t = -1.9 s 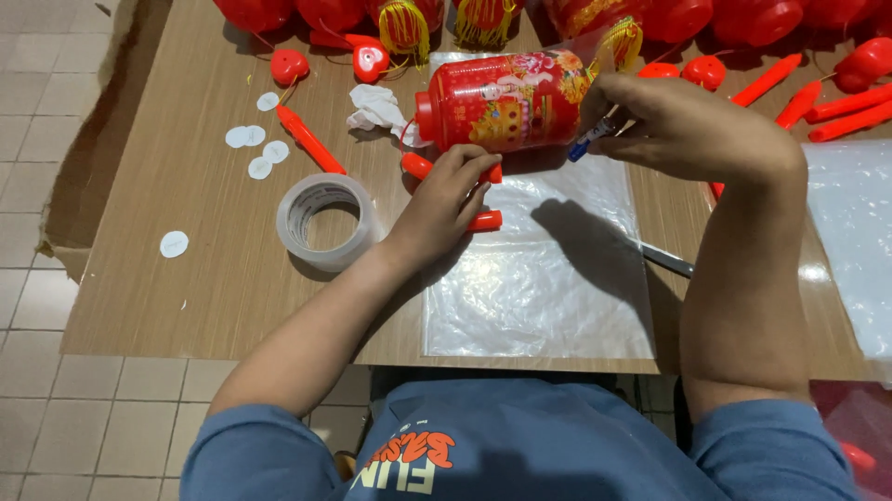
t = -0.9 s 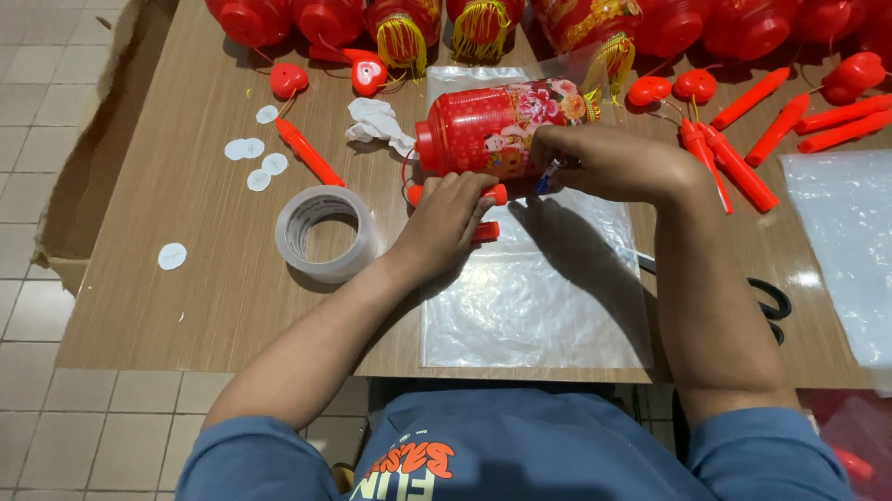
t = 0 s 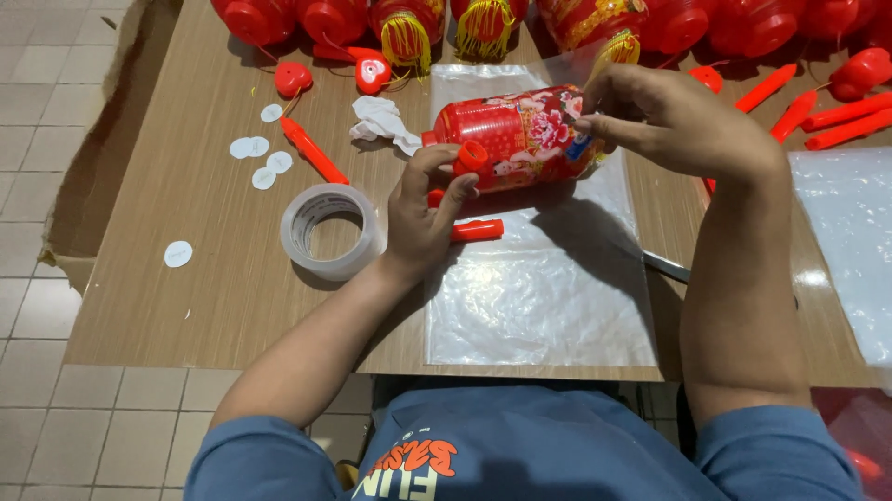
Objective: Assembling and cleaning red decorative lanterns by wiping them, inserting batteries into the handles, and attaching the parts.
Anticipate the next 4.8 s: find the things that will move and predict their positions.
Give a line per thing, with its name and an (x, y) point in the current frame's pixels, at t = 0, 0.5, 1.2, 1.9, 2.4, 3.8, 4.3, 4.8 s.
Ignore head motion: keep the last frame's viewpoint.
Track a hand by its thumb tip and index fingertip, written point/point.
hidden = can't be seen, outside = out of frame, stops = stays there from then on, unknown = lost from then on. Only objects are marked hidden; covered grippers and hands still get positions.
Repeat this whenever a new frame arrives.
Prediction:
red decorated lantern: (516, 138) (517, 146) (492, 152) (500, 151) (503, 150) (500, 131) stops
red handle tube: (463, 231) (463, 231) (463, 231) (463, 231) (463, 231) (473, 221) (493, 204) (489, 193)
red handle cap: (471, 157) (471, 160) (474, 161) (470, 156) (479, 158) (503, 222) stops
blue and white AA battery: (580, 143) (554, 118) (498, 138) (500, 133) (503, 137) (530, 151) (532, 153) (530, 143)
left hand: (468, 182)/(455, 157) (467, 182)/(455, 161) (470, 178)/(463, 159) (465, 174)/(460, 155) (472, 175)/(471, 150) (469, 239)/(469, 220) (499, 208)/(509, 177) (496, 199)/(503, 153)
right hand: (584, 127)/(585, 118) (575, 107)/(585, 85) (519, 143)/(510, 120) (517, 138)/(514, 109) (517, 139)/(512, 114) (535, 145)/(533, 125) (534, 146)/(535, 133) (536, 122)/(536, 105)

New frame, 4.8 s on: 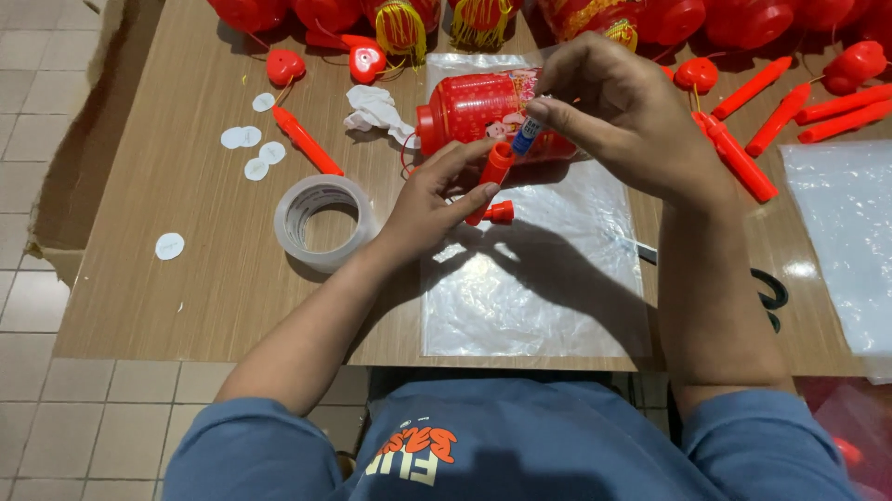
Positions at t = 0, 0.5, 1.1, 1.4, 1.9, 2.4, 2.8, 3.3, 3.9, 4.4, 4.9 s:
red decorated lantern: (495, 116) (495, 116) (495, 116) (495, 116) (510, 113) (508, 104) (508, 110) (512, 104) (511, 96) (506, 103) (504, 104)
red handle tube: (488, 181) (483, 179) (537, 123) (563, 133) (534, 162) (523, 171) (509, 170) (506, 161) (501, 148) (519, 154) (506, 159)
red handle cap: (499, 213) (499, 213) (499, 213) (503, 218) (481, 162) (469, 174) (462, 173) (467, 165) (460, 147) (458, 159) (463, 164)
blue and white AA battery: (528, 131) (495, 141) (572, 90) (571, 85) (497, 164) hidden hidden hidden hidden hidden hidden
left hand: (493, 188)/(500, 142) (492, 184)/(490, 138) (505, 217)/(499, 187) (505, 229)/(500, 223) (469, 165)/(497, 137) (476, 167)/(489, 152) (461, 152)/(469, 173) (476, 175)/(480, 150) (465, 162)/(469, 130) (460, 162)/(473, 146) (475, 179)/(478, 152)
right hand: (535, 110)/(535, 93) (509, 141)/(499, 104) (548, 127)/(548, 93) (570, 133)/(563, 95) (509, 187)/(498, 153) (508, 203)/(496, 174) (501, 193)/(480, 155) (492, 175)/(484, 156) (498, 165)/(495, 150) (515, 175)/(494, 143) (511, 169)/(494, 161)

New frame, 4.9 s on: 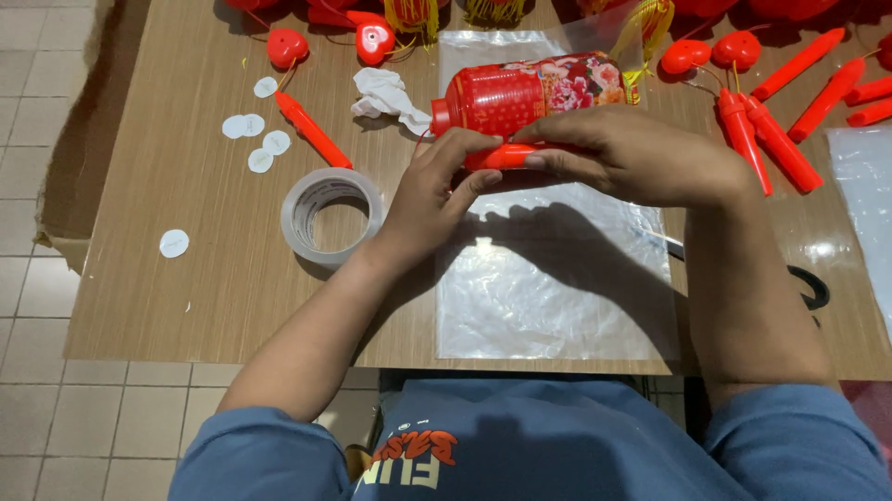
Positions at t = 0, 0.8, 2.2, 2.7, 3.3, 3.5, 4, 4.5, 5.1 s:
red handle tube: (532, 156) (552, 142) (538, 142) (534, 142) (543, 143) (536, 150) (531, 156) (517, 170) (528, 168)
red handle cap: (482, 159) (476, 146) (463, 143) (463, 144) (467, 149) (472, 152) (457, 157) (457, 166) (475, 166)
left hand: (495, 174)/(499, 144) (487, 162)/(487, 126) (475, 158)/(471, 135) (475, 157)/(474, 136) (480, 165)/(480, 141) (487, 171)/(485, 141) (478, 158)/(469, 174) (474, 142)/(460, 182) (476, 167)/(477, 163)
right hand: (537, 166)/(516, 154) (548, 172)/(554, 131) (528, 161)/(533, 145) (528, 151)/(516, 145) (528, 189)/(534, 143) (532, 167)/(546, 166) (501, 181)/(516, 166) (510, 182)/(496, 178) (532, 184)/(497, 164)

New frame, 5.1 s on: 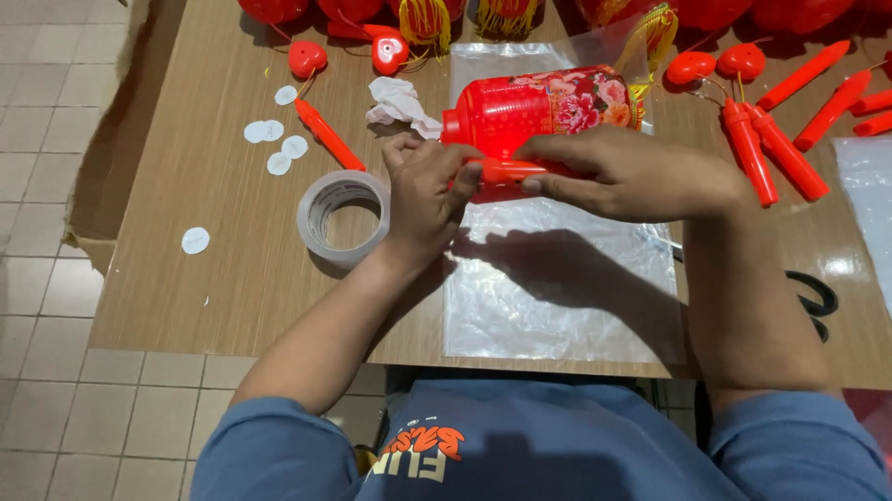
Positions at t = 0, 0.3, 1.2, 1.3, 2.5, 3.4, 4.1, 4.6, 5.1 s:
red decorated lantern: (544, 111) (541, 158) (565, 206) (557, 194) (479, 146) (510, 130) (504, 85) stops
red handle tube: (532, 171) (593, 109) (660, 101) (628, 72) (580, 88) (622, 169) (559, 210) (564, 206) (562, 199)
red handle cap: (482, 170) (527, 94) (637, 15) (599, 0) (547, 16) (602, 111) (528, 199) (521, 199) (523, 191)
red plastic heart ornament: hidden (463, 155) (541, 147) (517, 105) (440, 9) (600, 179) hidden hidden (511, 220)
left hand: (483, 169)/(484, 167) (427, 153)/(441, 99) (534, 254)/(506, 141) (549, 238)/(550, 145) (410, 121)/(490, 108) (505, 216)/(539, 149) (538, 216)/(544, 186) (535, 206)/(523, 194) (532, 205)/(530, 178)
right hand: (536, 187)/(503, 168) (601, 131)/(567, 98) (686, 100)/(603, 93) (643, 53)/(575, 68) (562, 62)/(555, 75) (620, 127)/(603, 147) (550, 207)/(524, 208) (547, 224)/(530, 191) (550, 209)/(536, 196)

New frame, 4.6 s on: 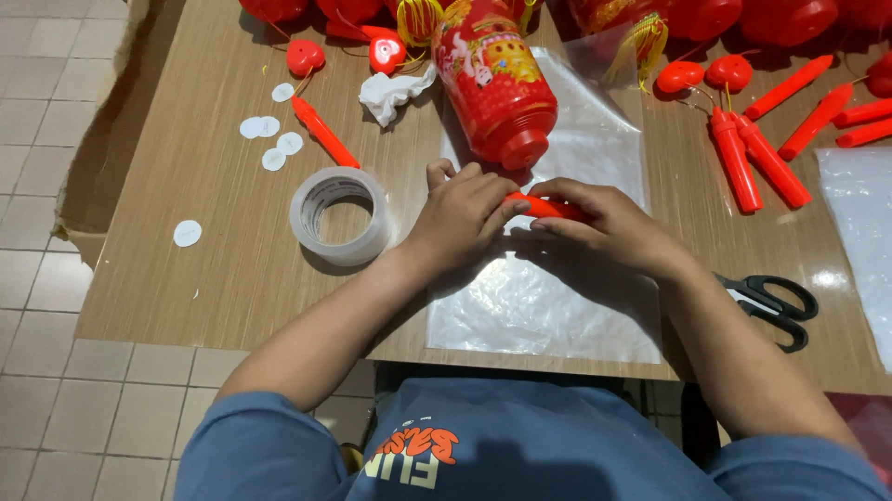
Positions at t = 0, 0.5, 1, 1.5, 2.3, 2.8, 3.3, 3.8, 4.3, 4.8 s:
red handle tube: (555, 209) (553, 202) (555, 203) (543, 209) (551, 206) (546, 199) (560, 197) (582, 163) (591, 163) (620, 147)
red handle cap: (513, 200) (514, 194) (517, 194) (500, 200) (505, 198) (501, 195) (494, 189) (473, 240) (452, 289) (452, 289)
red plastic heart ornament: hidden (502, 222) (498, 211) (490, 222) (498, 227) (503, 230) (490, 228) (521, 215) stops
blue and white AA battery: hidden hidden hidden hidden hidden hidden (529, 189) (552, 171) (525, 204) (521, 198)
left hand: (526, 208)/(515, 196) (523, 207)/(522, 181) (527, 216)/(530, 174) (515, 195)/(490, 204) (525, 209)/(513, 190) (520, 199)/(497, 192) (512, 187)/(491, 191) (527, 203)/(526, 173) (471, 145)/(547, 175) (464, 146)/(545, 177)
right hand: (538, 226)/(522, 193) (541, 211)/(528, 199) (549, 219)/(544, 190) (515, 229)/(515, 189) (527, 229)/(529, 193) (533, 211)/(517, 185) (536, 213)/(536, 183) (568, 178)/(567, 152) (558, 178)/(540, 178) (596, 163)/(590, 135)

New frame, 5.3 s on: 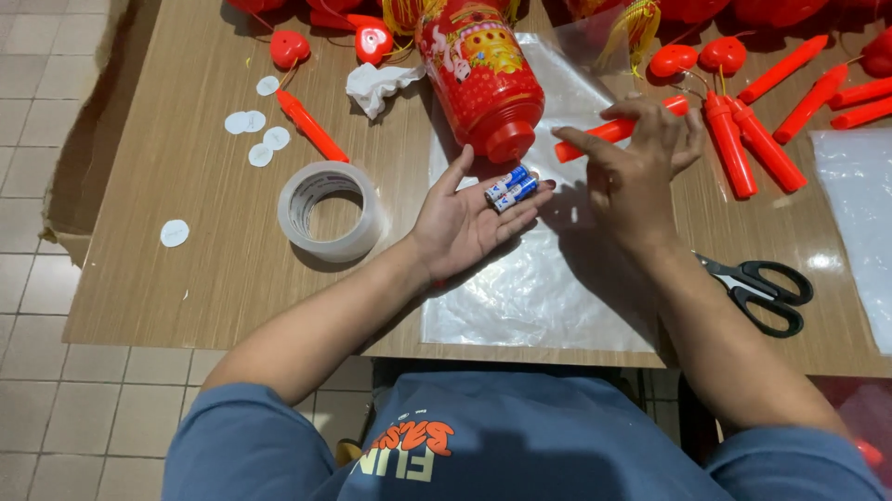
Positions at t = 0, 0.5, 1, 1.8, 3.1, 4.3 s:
red handle tube: (619, 129) (585, 160) (606, 156) (606, 156) (606, 156) (610, 122)
red handle cap: (439, 281) (439, 281) (439, 281) (439, 281) (439, 281) (438, 137)
red plastic heart ornament: (504, 203) (504, 203) (504, 203) (504, 203) (504, 203) (513, 165)
blue and white AA battery: (514, 193) (514, 194) (518, 222) (701, 105) (688, 129) (701, 119)
blue and white AA battery: (506, 184) (506, 184) (515, 217) (684, 101) (679, 119) (688, 109)
left hand: (465, 144)/(536, 177) (466, 141)/(535, 175) (487, 156)/(545, 201) (484, 156)/(537, 180) (497, 222)/(496, 213) (443, 158)/(466, 103)
right hand: (598, 148)/(567, 130) (563, 171)/(552, 130) (516, 240)/(505, 214) (686, 96)/(701, 90) (699, 110)/(752, 78) (602, 144)/(610, 117)

